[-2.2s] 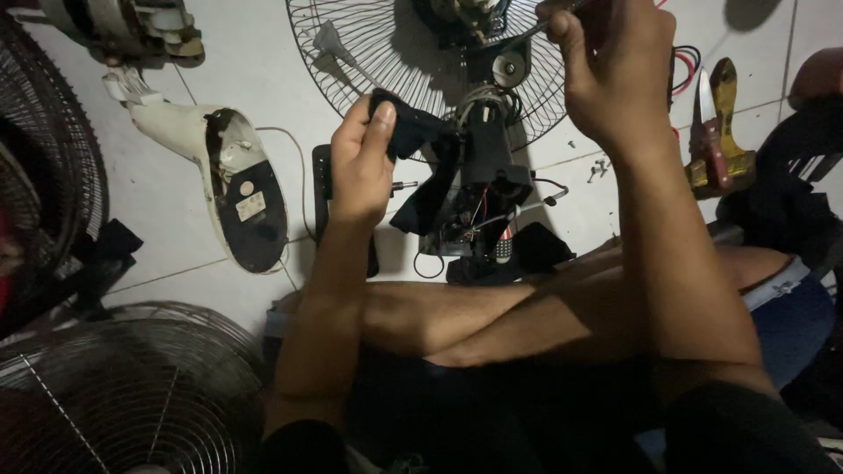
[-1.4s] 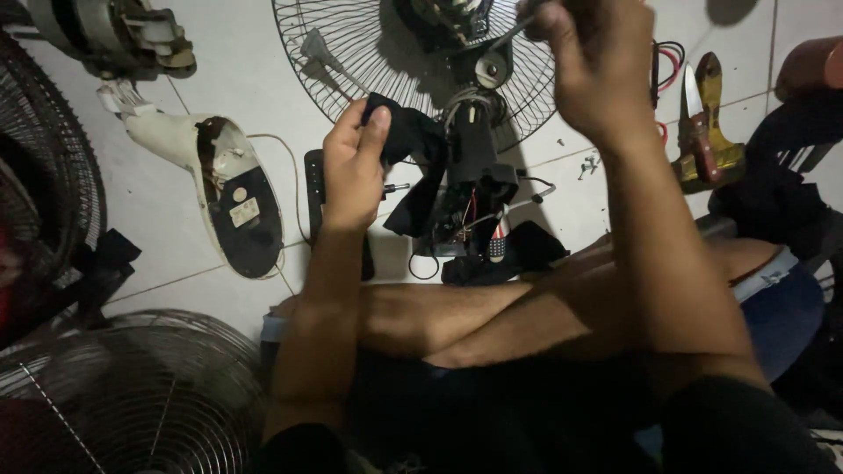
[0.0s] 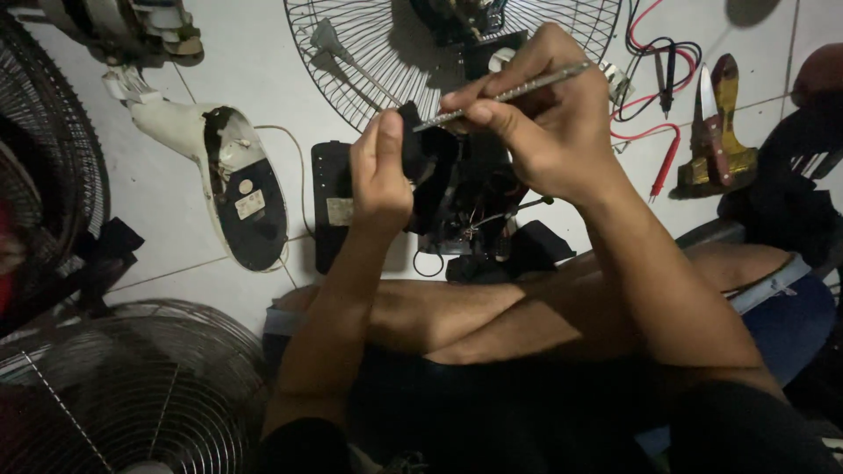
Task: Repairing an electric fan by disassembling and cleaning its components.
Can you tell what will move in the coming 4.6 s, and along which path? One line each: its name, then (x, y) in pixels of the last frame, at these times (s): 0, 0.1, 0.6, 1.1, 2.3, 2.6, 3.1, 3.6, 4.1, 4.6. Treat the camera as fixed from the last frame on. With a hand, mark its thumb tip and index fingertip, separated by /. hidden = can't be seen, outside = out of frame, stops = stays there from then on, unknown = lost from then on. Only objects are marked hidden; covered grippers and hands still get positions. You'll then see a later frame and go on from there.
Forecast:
black cloth rag: (429, 161) (427, 161) (422, 153) (417, 153) (381, 168) (376, 171) (387, 175) (405, 183) stops
thin metal rod tool: (503, 96) (505, 98) (556, 55) (582, 6) (554, 20) (550, 25) (562, 6) (539, 57) (530, 56) hidden
left hand: (390, 123)/(409, 151) (386, 110)/(414, 131) (392, 122)/(435, 112) (356, 101)/(382, 123) (404, 134)/(405, 98) (403, 130)/(407, 103) (395, 126)/(403, 109) (413, 140)/(421, 126) stops
right hand: (466, 108)/(505, 94) (482, 104)/(517, 95) (545, 65)/(580, 33) outside (544, 20)/outside (532, 38)/(556, 11) (540, 5)/outside (499, 84)/(500, 62) (508, 80)/(490, 67) (502, 84)/(508, 61)

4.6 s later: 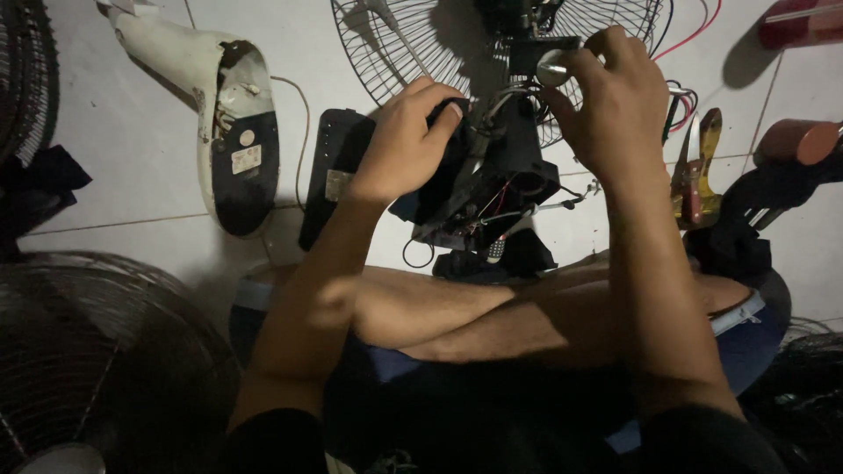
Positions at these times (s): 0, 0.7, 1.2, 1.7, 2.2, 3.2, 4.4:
black cloth rag: (445, 161) (445, 158) (447, 148) (468, 165) stops
thin metal rod tool: hidden hidden (645, 49) (630, 50) (639, 44) (637, 85) (663, 41)
small round whitish pivot disc: (553, 68) (556, 75) (471, 103) (468, 108) (460, 104) (506, 123) (574, 60)
left hand: (453, 110)/(460, 102) (453, 112)/(459, 102) (428, 124)/(422, 105) (468, 119)/(469, 88) (458, 117)/(460, 83) (501, 156)/(496, 77) (557, 79)/(587, 40)
right hand: (548, 83)/(564, 61) (554, 78)/(574, 77) (609, 65)/(631, 56) (592, 70)/(617, 54) (596, 61)/(621, 55) (588, 118)/(603, 108) (588, 70)/(635, 82)

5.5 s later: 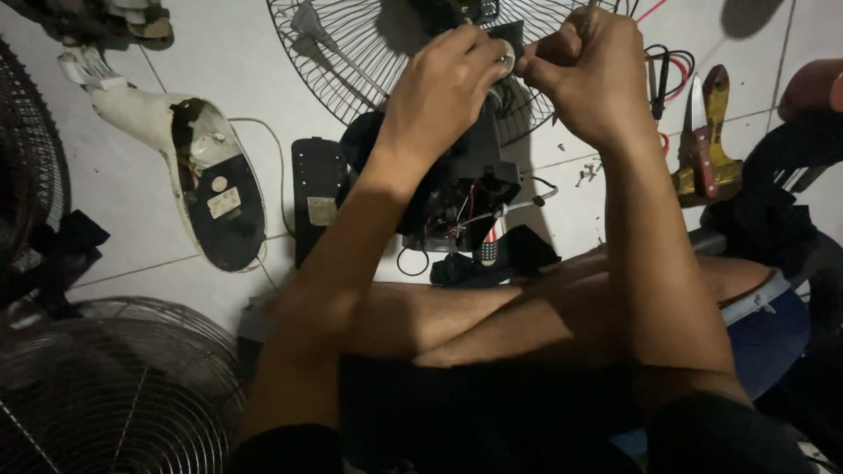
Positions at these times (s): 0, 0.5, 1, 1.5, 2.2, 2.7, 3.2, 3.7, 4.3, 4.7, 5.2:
black cloth rag: (366, 140) (366, 140) (366, 140) (366, 140) (366, 140) (366, 140) (366, 140) (394, 158) (353, 176) (358, 177) (408, 105)
thin metal rod tool: (591, 13) (592, 19) (591, 18) (586, 17) (585, 18) (592, 16) (569, 16) (405, 171) (370, 160) (360, 157) (476, 11)
small round whitish pivot disc: (503, 58) (506, 61) (509, 61) (511, 59) (504, 46) (498, 37) stops
left hand: (497, 65)/(499, 52) (494, 67)/(507, 53) (492, 71)/(503, 58) (499, 61)/(508, 48) (504, 58)/(518, 44) (464, 59)/(490, 35) (382, 159)/(339, 128) (369, 144)/(353, 128) (332, 164)/(351, 154) (343, 157)/(355, 154) (365, 148)/(362, 125)
right hand: (526, 67)/(569, 67) (526, 71)/(568, 66) (526, 72)/(564, 66) (529, 62)/(567, 69) (523, 60)/(565, 64) (534, 66)/(570, 59) (582, 7)/(555, 29) (409, 206)/(410, 172) (352, 178)/(356, 159) (349, 185)/(361, 170) (447, 48)/(460, 24)

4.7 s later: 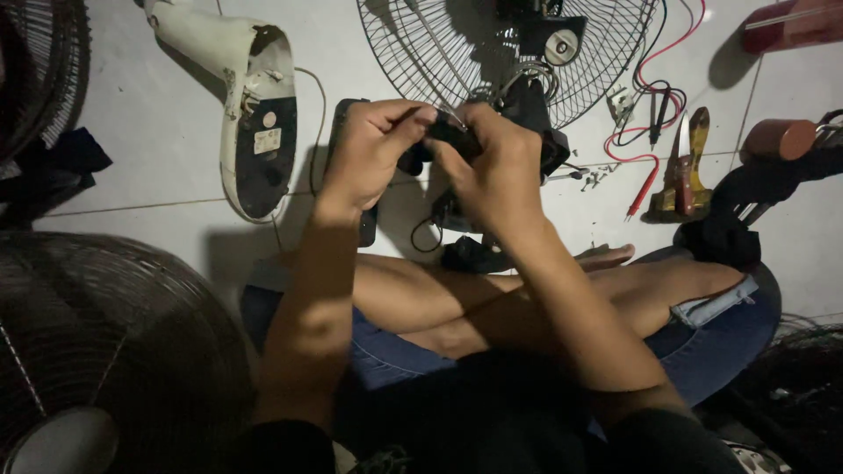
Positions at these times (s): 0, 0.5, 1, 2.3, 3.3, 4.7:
black cloth rag: (435, 140) (489, 83) (487, 83) (534, 193) (541, 174) (541, 174)
thin metal rod tool: (452, 116) (586, 9) (582, 8) (558, 232) (617, 255) (583, 219)
black fan base housing with wires: (532, 142) (532, 142) (532, 142) (506, 187) (488, 187) (514, 220)
left hand: (428, 115)/(437, 116) (444, 114)/(447, 91) (417, 91)/(422, 76) (462, 234)/(434, 201) (438, 214)/(435, 201) (485, 236)/(478, 190)
right hand: (431, 142)/(449, 129) (545, 38)/(568, 17) (571, 30)/outside (560, 260)/(570, 254) (617, 256)/(614, 241) (591, 186)/(598, 178)

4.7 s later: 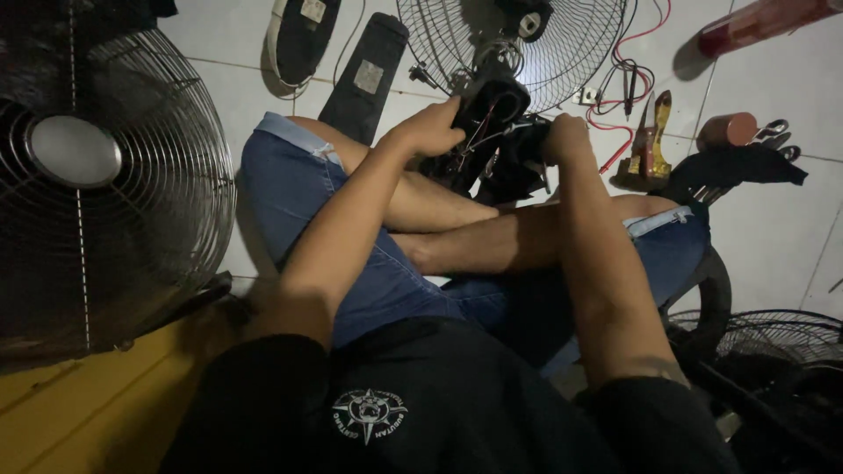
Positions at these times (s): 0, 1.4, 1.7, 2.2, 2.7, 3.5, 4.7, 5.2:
thin metal rod tool: (544, 174) (507, 155) stops
black fan base housing with wires: (485, 129) (531, 95) (531, 94) (532, 93) (525, 93) (511, 74) (543, 96) (544, 93)
left hand: (458, 135)/(459, 103) (470, 64)/(482, 28) (468, 67)/(488, 27) (463, 51)/(479, 24) (466, 46)/(488, 37) (472, 45)/(484, 20) (495, 45)/outside (488, 60)/outside
right hand: (553, 143)/(560, 139) (566, 76)/(567, 68) (571, 73)/(571, 67) (564, 67)/(574, 53) (558, 68)/(569, 47) (516, 36)/(564, 23) (593, 51)/(574, 45) (582, 63)/(577, 43)

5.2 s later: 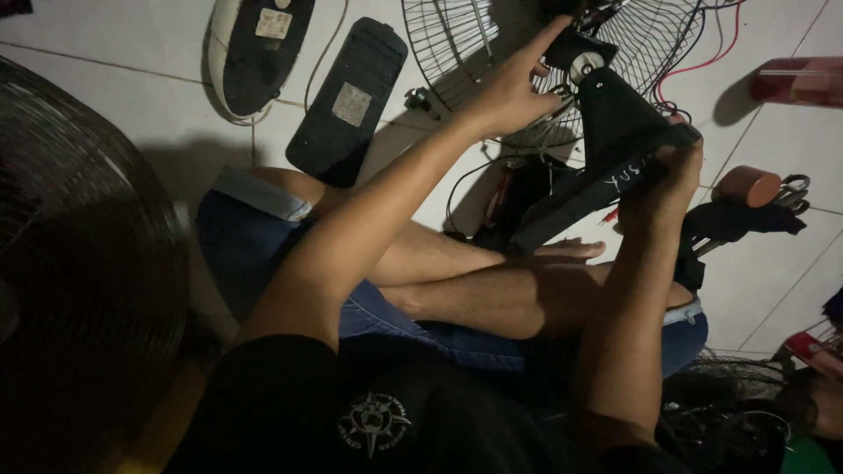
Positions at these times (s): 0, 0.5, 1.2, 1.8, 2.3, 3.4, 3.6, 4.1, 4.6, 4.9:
black fan base housing with wires: (609, 165) (594, 156) (591, 137) (585, 113) (619, 108) (588, 117) (567, 134) (545, 124) (547, 113) (562, 99)
bolt with black knob: (420, 101) (420, 101) (419, 104) (441, 101) (457, 99) hidden hidden (439, 113) (499, 70) (619, 33)
left hand: (548, 103)/(566, 18) (559, 84)/(565, 22) (417, 91)/(412, 71) (468, 124)/(437, 70) (453, 116)/(462, 102) (429, 143)/(443, 126) (420, 149)/(433, 135) (440, 94)/(437, 92) (511, 81)/(513, 67) (612, 26)/outside
right hand: (667, 151)/(666, 123) (655, 141)/(656, 112) (662, 110)/(657, 97) (673, 78)/(644, 62) (727, 61)/(707, 46) (676, 63)/(656, 51) (646, 78)/(639, 65) (602, 95)/(592, 89) (640, 103)/(617, 68) (613, 108)/(646, 40)

